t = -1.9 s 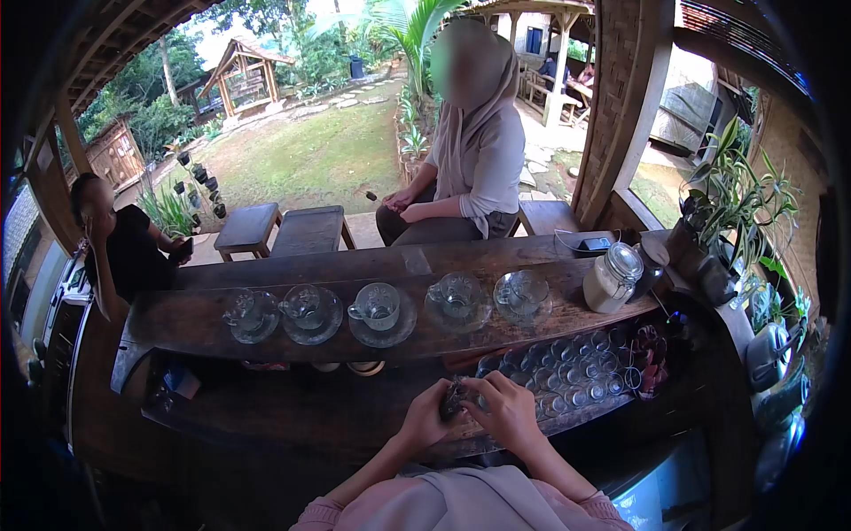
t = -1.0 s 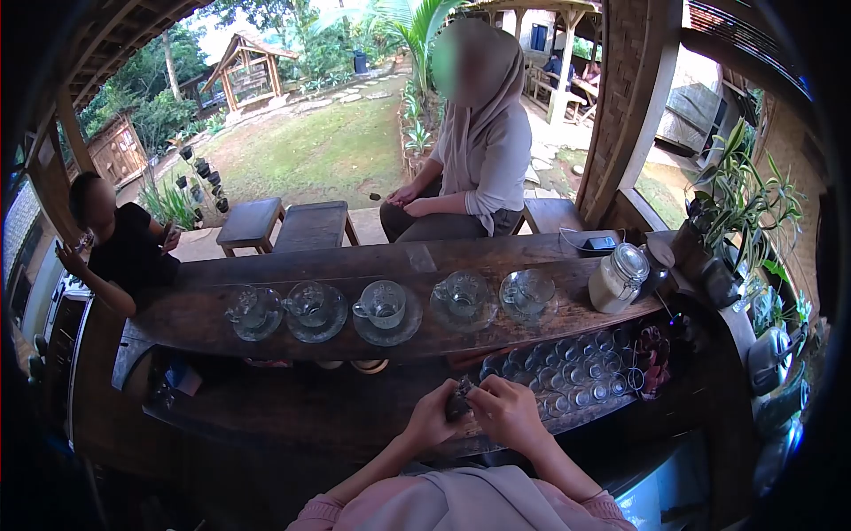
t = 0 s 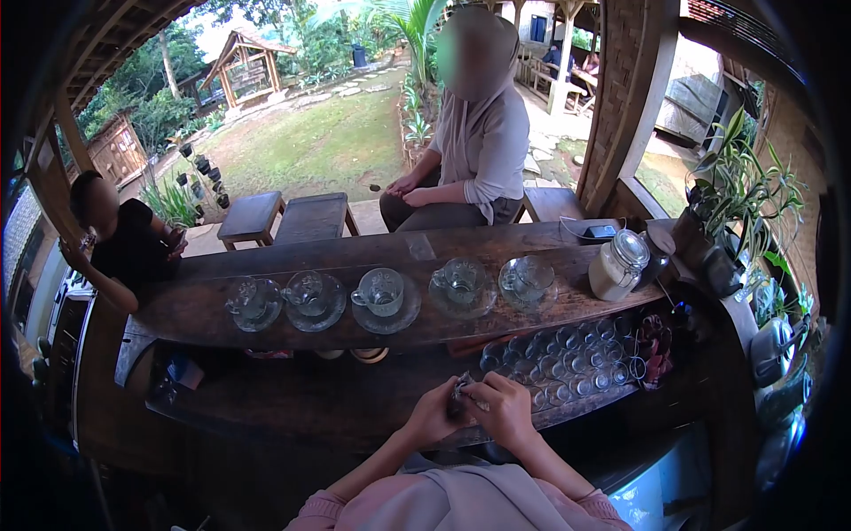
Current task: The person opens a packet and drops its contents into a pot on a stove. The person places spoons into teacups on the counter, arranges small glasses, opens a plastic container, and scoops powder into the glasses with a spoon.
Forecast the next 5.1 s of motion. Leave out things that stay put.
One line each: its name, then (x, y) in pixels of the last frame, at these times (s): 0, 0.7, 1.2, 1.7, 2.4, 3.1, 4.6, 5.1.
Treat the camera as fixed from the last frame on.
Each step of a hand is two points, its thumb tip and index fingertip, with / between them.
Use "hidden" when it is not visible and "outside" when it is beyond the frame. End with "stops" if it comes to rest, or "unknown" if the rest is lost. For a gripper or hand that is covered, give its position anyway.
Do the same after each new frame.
small clear packet of dark contents: (459, 396) (383, 391) (359, 401) (373, 440) (394, 529) outside (373, 445) (363, 422)
left hand: (473, 413)/(466, 387) (397, 407)/(394, 384) (368, 416)/(370, 390) (381, 453)/(390, 429) outside/(411, 518) outside (384, 465)/(393, 441) (376, 443)/(381, 419)
right hand: (464, 396)/(469, 389) (394, 393)/(394, 384) (357, 405)/(366, 399) (375, 444)/(380, 440) outside outside (373, 465)/(378, 457) (364, 445)/(366, 439)

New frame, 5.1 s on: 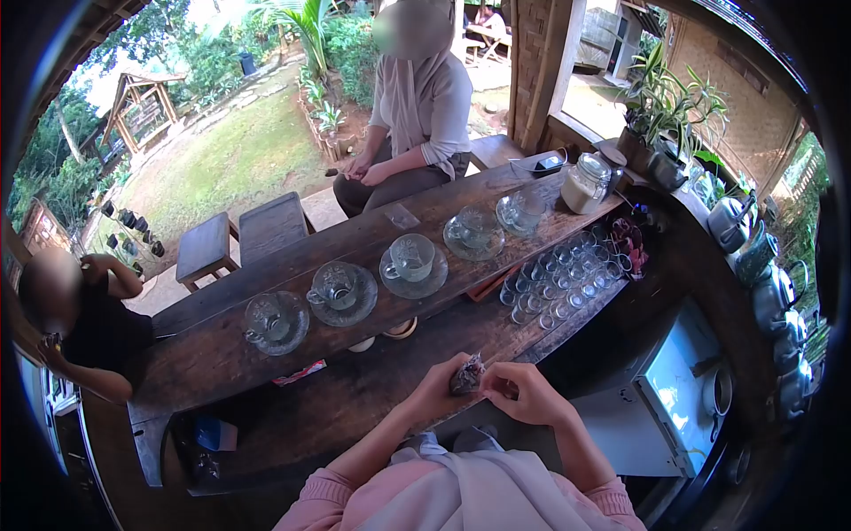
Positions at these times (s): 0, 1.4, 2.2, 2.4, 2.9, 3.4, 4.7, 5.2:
small clear packet of dark contents: (467, 376) (632, 475) (687, 499) (691, 497) (697, 495) (707, 467) (753, 444) (752, 467)
left hand: (481, 392)/(476, 367) (628, 482)/(634, 465) (674, 510)/(688, 491) (680, 508)/(693, 490) (690, 505)/(698, 487) (699, 477)/(707, 459) (752, 452)/(761, 434) (745, 461)/(747, 452)
right hand: (487, 392)/(485, 385) (640, 487)/(648, 484) (694, 505)/(695, 505) (700, 503)/(701, 502) (706, 498)/(708, 495) (717, 469)/(719, 465) (751, 453)/(750, 447) (755, 465)/(754, 468)

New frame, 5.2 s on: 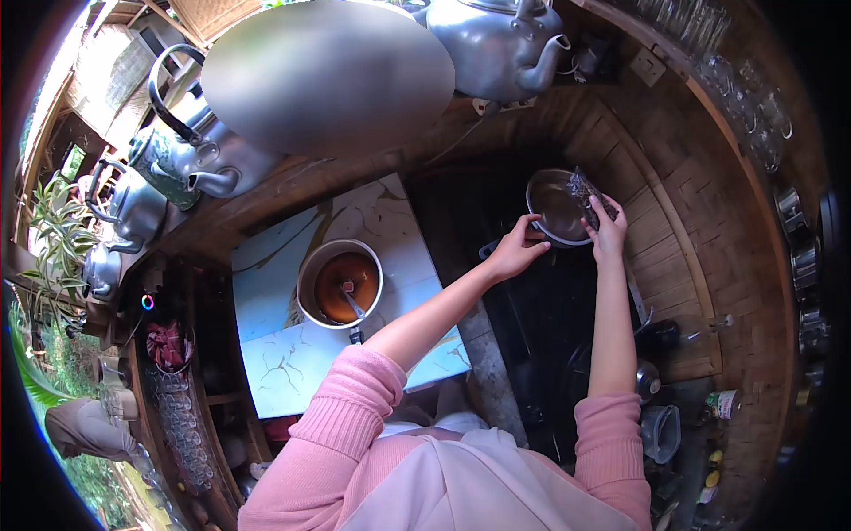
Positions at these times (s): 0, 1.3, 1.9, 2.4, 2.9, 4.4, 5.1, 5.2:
small clear packet of dark contents: (589, 202) (593, 198) (588, 203) (593, 205) (606, 207) (203, 501) outside outside
left hand: (548, 240)/(539, 212) (540, 229)/(539, 222) (561, 222)/(559, 208) (556, 211)/(553, 199) (553, 205)/(551, 195) (191, 503)/(184, 487) outside outside
right hand: (592, 195)/(601, 191) (587, 186)/(598, 181) (586, 191)/(595, 186) (587, 196)/(596, 192) (605, 196)/(612, 195) (199, 496)/(195, 488) outside outside

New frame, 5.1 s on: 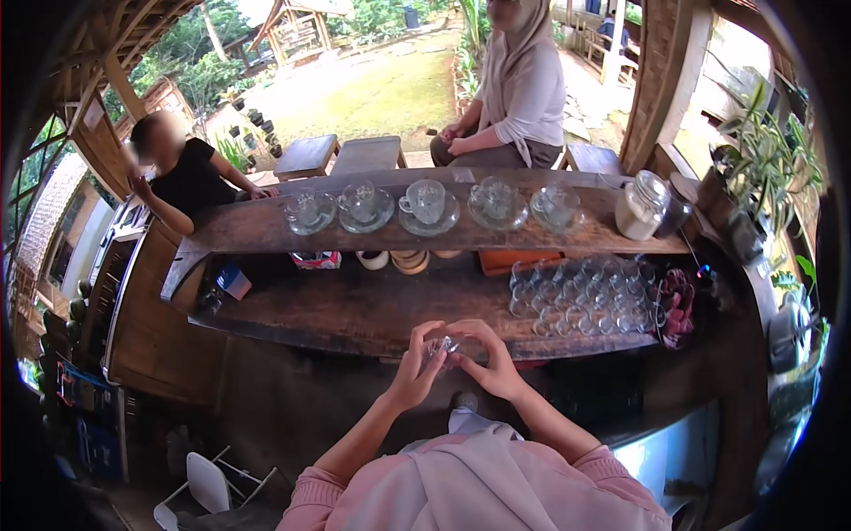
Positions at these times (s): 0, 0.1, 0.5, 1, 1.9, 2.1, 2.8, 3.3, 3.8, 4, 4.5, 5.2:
small clear packet of dark contents: (447, 349) (437, 333) (409, 286) (374, 274) (352, 276) (352, 275) (354, 272) (351, 276) stops
left hand: (442, 348)/(440, 322) (437, 330)/(434, 303) (410, 293)/(409, 272) (370, 268)/(370, 264) (350, 268)/(349, 265) (349, 269)/(349, 265) (350, 268)/(350, 265) (348, 272)/(349, 269) stops
right hand: (455, 357)/(452, 327) (446, 338)/(441, 317) (421, 286)/(417, 275) (379, 274)/(383, 263) (363, 273)/(365, 266) (362, 273)/(364, 266) (357, 274)/(361, 262) (356, 275)/(357, 266) stops

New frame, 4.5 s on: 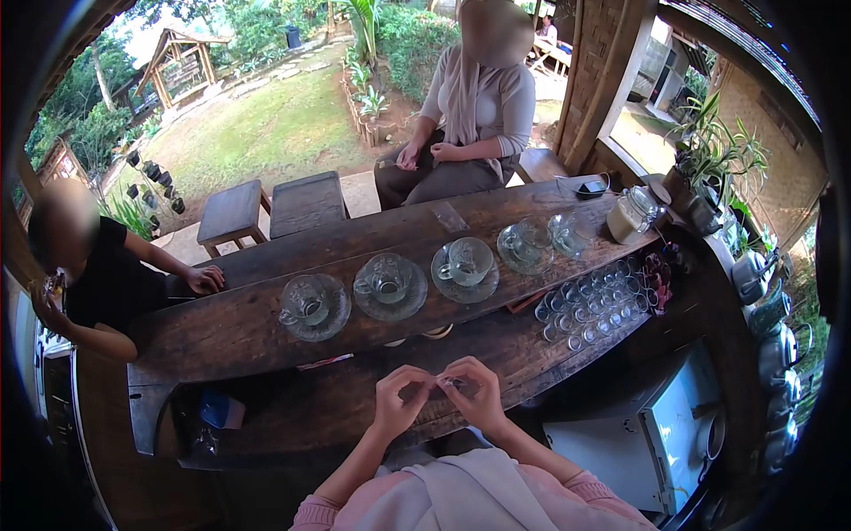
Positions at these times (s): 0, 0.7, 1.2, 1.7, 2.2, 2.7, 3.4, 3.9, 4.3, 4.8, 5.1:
small clear packet of dark contents: (439, 386) (444, 388) (452, 394) (471, 407) (499, 432) (416, 465) (324, 475) (316, 475) (326, 476) (327, 481) (313, 486)
left hand: (428, 382)/(430, 376) (436, 382)/(435, 378) (447, 392)/(445, 386) (464, 402)/(463, 398) (486, 426)/(486, 421) (402, 459)/(405, 455) (314, 468)/(316, 463) (306, 464)/(306, 461) (317, 465)/(318, 461) (318, 470)/(319, 466) (309, 475)/(310, 471)
right hand: (444, 381)/(444, 372) (448, 384)/(447, 377) (456, 389)/(459, 385) (477, 400)/(475, 394) (509, 422)/(503, 416) (435, 455)/(433, 450) (334, 464)/(339, 464) (331, 466)/(332, 465) (340, 466)/(342, 465) (340, 474)/(340, 472) (326, 477)/(329, 478)

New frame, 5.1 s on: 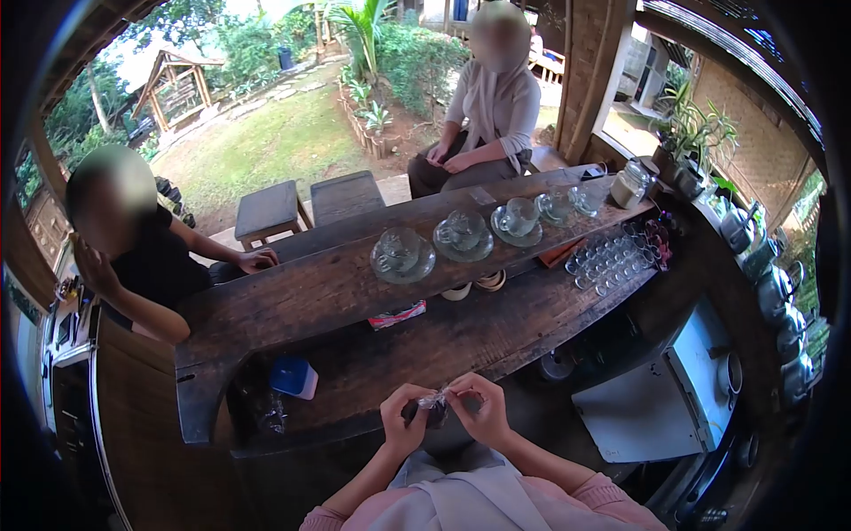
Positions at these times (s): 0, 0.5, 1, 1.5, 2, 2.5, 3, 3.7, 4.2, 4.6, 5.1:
small clear packet of dark contents: (432, 408) (425, 425) (502, 451) (521, 471) (403, 491) (291, 477) (269, 434) (271, 437) (264, 416) (275, 413) (271, 420)
left hand: (424, 400)/(428, 392) (410, 417)/(410, 409) (490, 441)/(497, 428) (512, 452)/(515, 445) (382, 481)/(386, 478) (280, 475)/(282, 475) (256, 421)/(250, 420) (256, 426)/(250, 424) (242, 412)/(238, 412) (261, 430)/(258, 430) (255, 438)/(251, 437)
right hand: (446, 392)/(452, 388) (430, 418)/(433, 400) (512, 433)/(510, 429) (535, 451)/(533, 448) (412, 477)/(409, 478) (297, 468)/(300, 465) (280, 435)/(280, 433) (278, 425)/(284, 425) (283, 427)/(265, 406) (275, 423)/(270, 406) (272, 429)/(268, 417)

